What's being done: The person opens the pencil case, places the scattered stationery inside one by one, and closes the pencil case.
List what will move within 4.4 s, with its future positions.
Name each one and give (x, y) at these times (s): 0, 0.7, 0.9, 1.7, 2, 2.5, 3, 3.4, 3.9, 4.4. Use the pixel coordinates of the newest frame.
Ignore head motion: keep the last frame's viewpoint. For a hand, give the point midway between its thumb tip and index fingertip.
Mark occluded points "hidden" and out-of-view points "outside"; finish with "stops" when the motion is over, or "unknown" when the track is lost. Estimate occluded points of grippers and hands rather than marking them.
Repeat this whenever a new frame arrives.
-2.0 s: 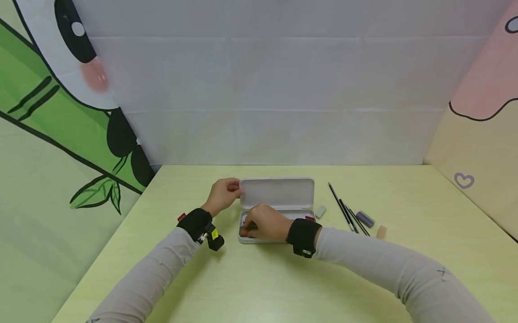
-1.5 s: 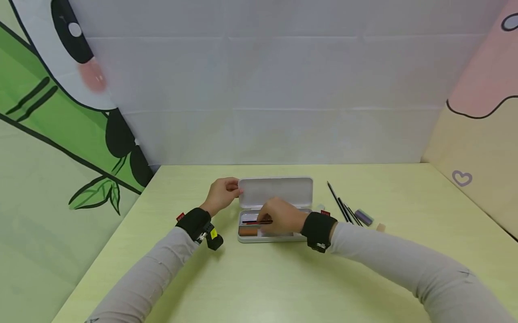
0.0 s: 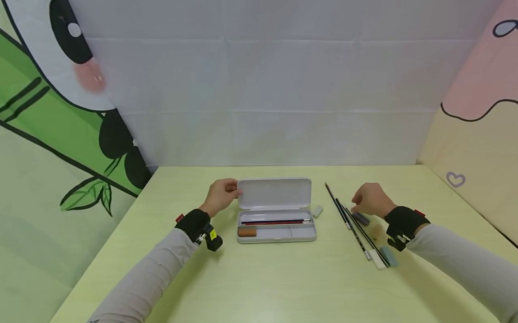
purple eraser: (361, 219) (359, 226) (358, 225) (334, 222) (318, 220) (291, 225) (280, 226) (270, 230) (261, 235) (259, 239)
right hand: (343, 207) (350, 222) (349, 221) (323, 217) (309, 216) (286, 222) (273, 223) (264, 228) (254, 233) (250, 235)

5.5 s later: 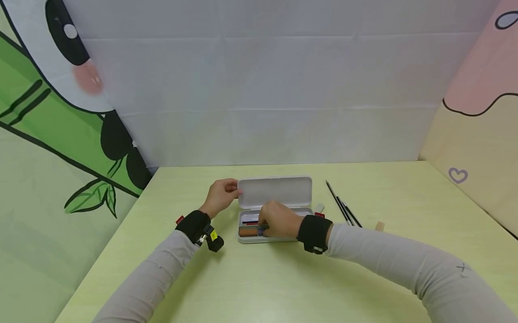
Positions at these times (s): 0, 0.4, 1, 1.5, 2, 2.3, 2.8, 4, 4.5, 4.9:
pale green-white eraser: (320, 208) (320, 208) (320, 208) (320, 208) (320, 208) (317, 213) (321, 214) (286, 221) (279, 230) (280, 231)
right hand: (254, 229) (254, 230) (269, 226) (301, 211) (311, 209) (308, 213) (313, 212) (280, 220) (274, 229) (274, 230)

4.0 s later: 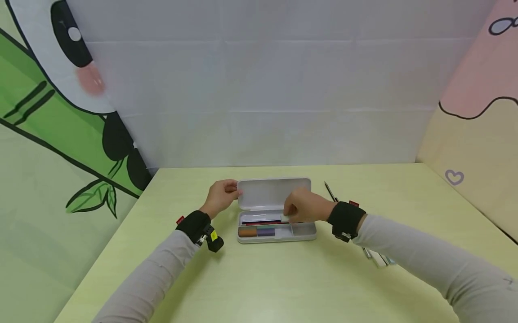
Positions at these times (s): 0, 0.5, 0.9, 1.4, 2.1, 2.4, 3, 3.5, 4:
pale green-white eraser: (286, 218) (280, 227) (280, 229) (280, 230) (283, 228) stops
beige eraser: (374, 224) (374, 224) (374, 224) (374, 224) (374, 224) (374, 224) (374, 224) (374, 224) (369, 210)
right hand: (280, 218) (275, 226) (274, 227) (274, 227) (289, 223) (309, 217) (348, 217) (363, 222) (365, 222)

